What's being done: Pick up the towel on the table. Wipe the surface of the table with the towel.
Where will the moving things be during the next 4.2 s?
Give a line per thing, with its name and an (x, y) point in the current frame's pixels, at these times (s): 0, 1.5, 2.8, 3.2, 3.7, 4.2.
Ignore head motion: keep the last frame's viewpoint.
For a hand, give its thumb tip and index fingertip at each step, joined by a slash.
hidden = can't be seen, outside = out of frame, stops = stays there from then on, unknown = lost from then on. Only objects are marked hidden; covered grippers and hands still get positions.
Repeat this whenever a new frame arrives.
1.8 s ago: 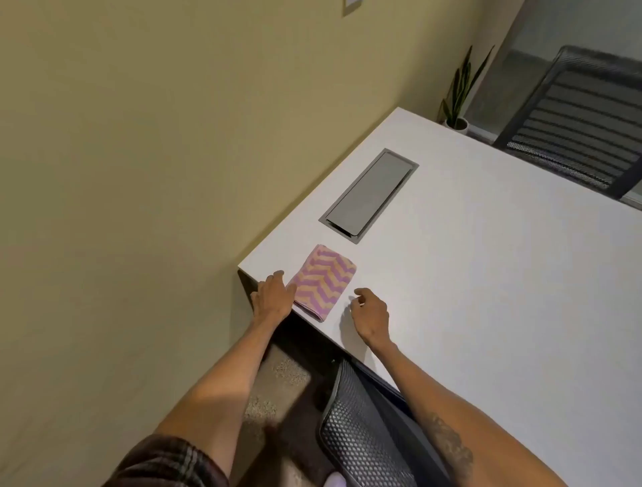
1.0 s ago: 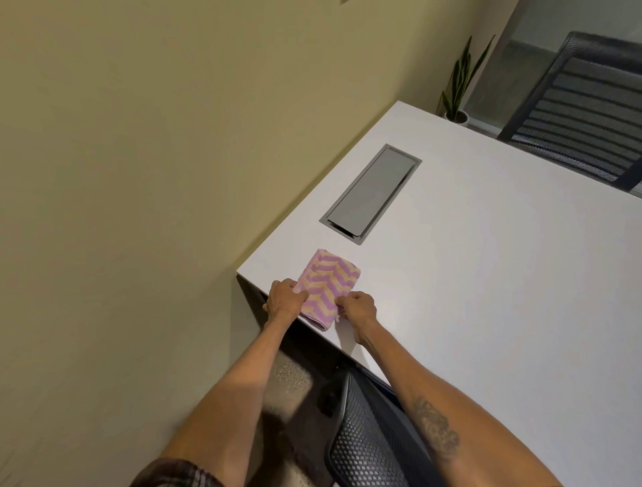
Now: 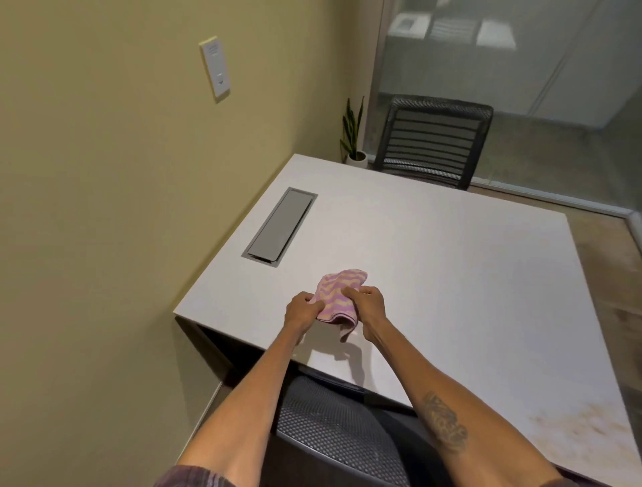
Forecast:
pink and yellow zigzag towel: (338, 298) outside outside outside (635, 379) (617, 376)
left hand: (322, 305)/(319, 306) outside (549, 394)/(531, 370) (530, 390)/(505, 360) stops
right hand: (344, 293)/(347, 296) outside outside outside (628, 387)/(620, 363) (601, 386)/(599, 357)

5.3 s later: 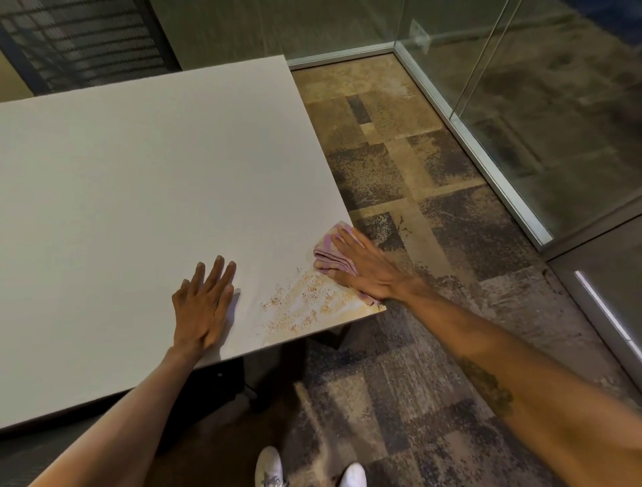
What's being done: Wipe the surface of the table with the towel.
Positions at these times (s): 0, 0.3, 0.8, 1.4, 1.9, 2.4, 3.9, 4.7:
pink and yellow zigzag towel: (343, 259) (339, 247) (333, 218) (337, 234) (349, 274) (362, 299) (352, 287) (328, 233)
right hand: (330, 271)/(336, 233) (329, 255)/(333, 220) (318, 225)/(325, 194) (326, 242)/(329, 210) (342, 284)/(345, 249) (334, 288)/(359, 264) (330, 271)/(351, 248) (309, 220)/(309, 197)

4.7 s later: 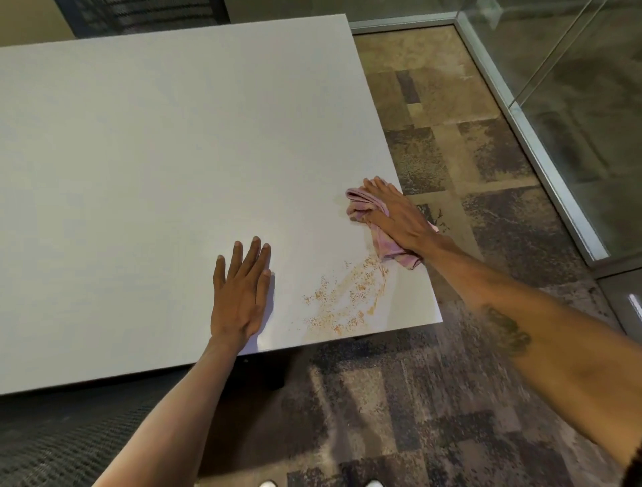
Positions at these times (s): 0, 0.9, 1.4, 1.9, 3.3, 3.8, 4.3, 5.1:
pink and yellow zigzag towel: (383, 226) (374, 298) (341, 296) (329, 276) (310, 323) (305, 327) (308, 339) (451, 318)
left hand: (263, 271)/(262, 246) (239, 280)/(234, 258) (239, 289)/(239, 266) (238, 290)/(233, 267) (234, 292)/(229, 265) (233, 287)/(231, 265) (237, 294)/(232, 264) (242, 287)/(234, 264)
right hand: (365, 210)/(367, 183) (351, 283)/(351, 253) (329, 269)/(350, 247) (309, 258)/(311, 231) (274, 318)/(299, 279) (268, 356)/(273, 295) (284, 355)/(259, 344) (435, 338)/(409, 331)

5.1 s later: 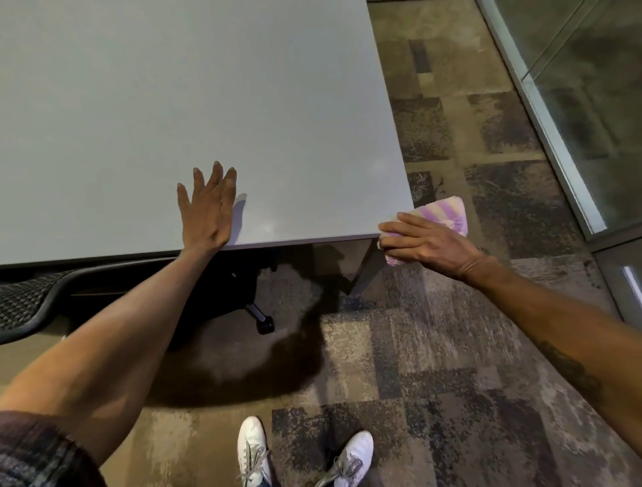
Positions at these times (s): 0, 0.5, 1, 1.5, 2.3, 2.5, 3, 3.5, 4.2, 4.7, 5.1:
pink and yellow zigzag towel: (427, 228) (445, 259) (409, 224) (399, 157) (401, 158) (404, 177) (411, 241) (327, 259) (289, 252) (355, 234) (332, 224)
left hand: (231, 191)/(226, 173) (244, 174)/(235, 184) (252, 180)/(233, 187) (256, 182)/(233, 178) (260, 172)/(232, 173) (260, 173)/(231, 174) (260, 172)/(228, 173) (238, 175)/(235, 169) (227, 194)/(228, 172) (244, 194)/(236, 183) (213, 191)/(207, 164)
right hand: (411, 249)/(386, 239) (438, 243)/(445, 221) (408, 197)/(402, 199) (398, 128)/(396, 136) (393, 140)/(398, 134) (396, 159)/(403, 145) (405, 221)/(417, 206) (317, 256)/(324, 223) (289, 253)/(260, 231) (318, 212)/(355, 185) (290, 209)/(314, 184)

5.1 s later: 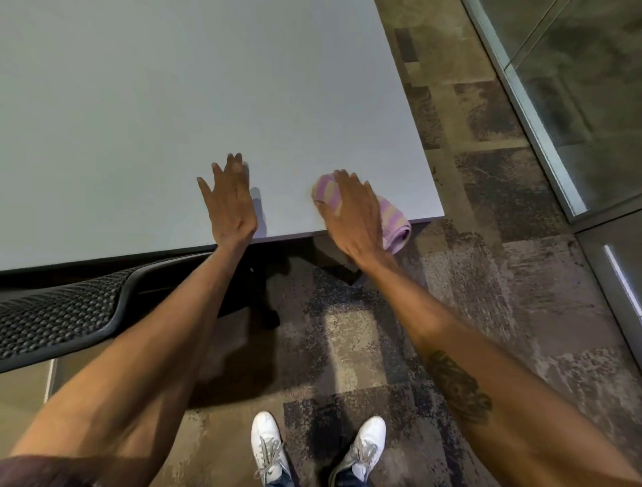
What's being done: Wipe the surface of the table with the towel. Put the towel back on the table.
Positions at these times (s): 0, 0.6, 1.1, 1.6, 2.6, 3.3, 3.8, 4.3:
pink and yellow zigzag towel: (361, 213) (389, 213) (435, 219) (403, 218) outside outside outside outside
left hand: (235, 183)/(226, 155) (241, 183)/(232, 163) (251, 188)/(247, 176) (311, 189)/(317, 197) outside outside outside outside
right hand: (320, 198)/(340, 173) (341, 211)/(344, 190) (400, 200)/(402, 189) (419, 161)/(408, 172) outside outside outside outside

